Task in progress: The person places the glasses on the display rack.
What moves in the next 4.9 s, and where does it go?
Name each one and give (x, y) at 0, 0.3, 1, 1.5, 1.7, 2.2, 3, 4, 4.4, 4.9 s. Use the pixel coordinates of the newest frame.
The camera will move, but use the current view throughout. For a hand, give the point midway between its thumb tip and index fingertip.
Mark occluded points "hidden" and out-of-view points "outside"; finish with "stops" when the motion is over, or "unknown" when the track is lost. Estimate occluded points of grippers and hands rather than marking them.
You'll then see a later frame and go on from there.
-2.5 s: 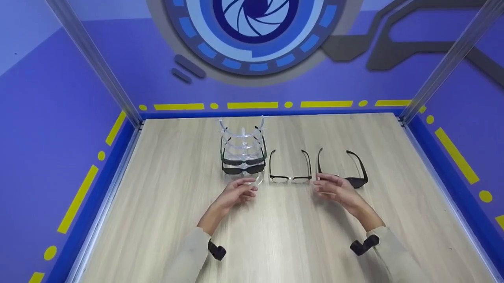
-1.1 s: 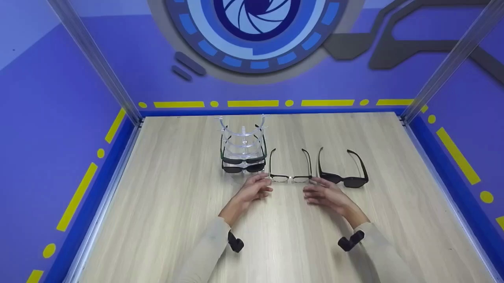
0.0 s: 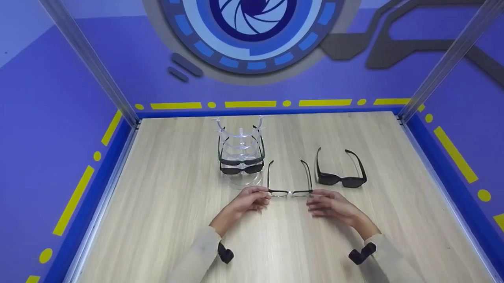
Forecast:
thin-framed clear eyeglasses: (290, 192) (290, 192) (290, 191) (291, 197) (291, 198) (291, 201) (294, 204) (298, 197) (297, 195) (295, 193)
left hand: (271, 195) (269, 189) (271, 185) (273, 187) (273, 189) (274, 192) (275, 194) (277, 187) (275, 185) (273, 183)
right hand: (315, 198) (320, 192) (316, 185) (316, 189) (316, 190) (317, 191) (318, 192) (323, 184) stops

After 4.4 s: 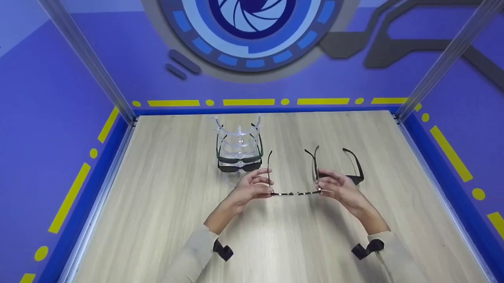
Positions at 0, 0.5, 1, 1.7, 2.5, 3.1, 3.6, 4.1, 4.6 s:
thin-framed clear eyeglasses: (295, 193) (293, 191) (290, 191) (278, 190) (265, 190) (259, 188) (256, 185) (252, 181) (249, 175)
left hand: (274, 183) (272, 181) (268, 182) (255, 181) (241, 182) (234, 180) (230, 176) (227, 172) (224, 167)
right hand: (321, 180) (321, 179) (318, 178) (305, 178) (292, 176) (285, 174) (281, 170) (279, 167) (277, 162)

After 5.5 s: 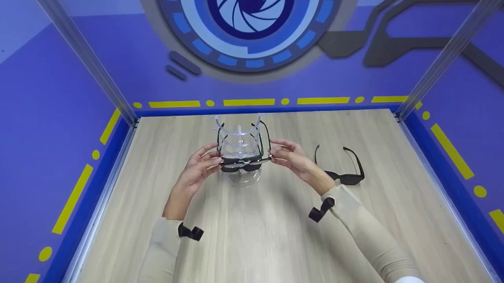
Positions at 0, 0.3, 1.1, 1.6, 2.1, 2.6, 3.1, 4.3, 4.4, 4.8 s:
thin-framed clear eyeglasses: (247, 162) (246, 157) (240, 149) stops
left hand: (222, 155) (222, 151) (219, 142) (218, 143) (219, 143) (218, 143) (212, 151) (228, 178) (231, 180) (245, 182)
right hand: (274, 150) (274, 147) (268, 139) (267, 140) (267, 142) (269, 143) (276, 146) (289, 165) (291, 165) (299, 167)

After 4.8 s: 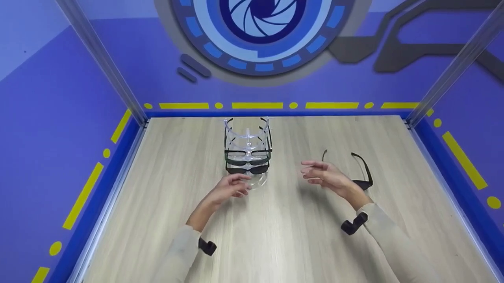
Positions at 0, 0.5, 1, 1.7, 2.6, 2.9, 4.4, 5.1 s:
left hand: (252, 185) (268, 187) (285, 186) (296, 182) (318, 179) (323, 178) stops
right hand: (306, 172) (333, 168) (356, 168) (380, 174) (378, 178) (374, 178) stops

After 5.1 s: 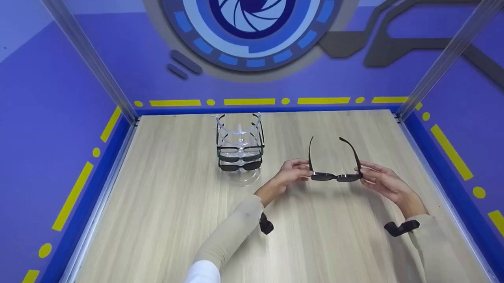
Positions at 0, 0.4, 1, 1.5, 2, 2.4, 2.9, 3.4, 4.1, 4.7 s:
thick-framed black sunglasses: (335, 176) (333, 178) (327, 178) (320, 176) (317, 170) (317, 164) (310, 157) (300, 154) (290, 148) (280, 140)
left hand: (314, 172) (310, 171) (304, 170) (297, 167) (291, 162) (290, 154) (282, 147) (272, 144) (261, 138) (250, 132)
right hand: (362, 170) (361, 170) (356, 170) (350, 167) (350, 159) (351, 156) (344, 150) (334, 146) (323, 139) (313, 131)

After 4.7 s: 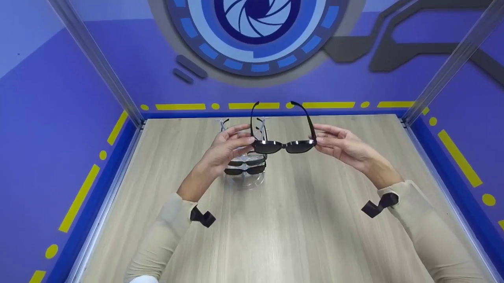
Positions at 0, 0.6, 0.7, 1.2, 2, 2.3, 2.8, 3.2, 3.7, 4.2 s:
thick-framed black sunglasses: (284, 145) (273, 144) (271, 144) (263, 142) (249, 140) (246, 140) stops
left hand: (254, 136) (244, 135) (242, 136) (234, 133) (221, 132) stops
right hand: (317, 137) (306, 135) (305, 136) (296, 133) (282, 132) (278, 133) (276, 133) stops

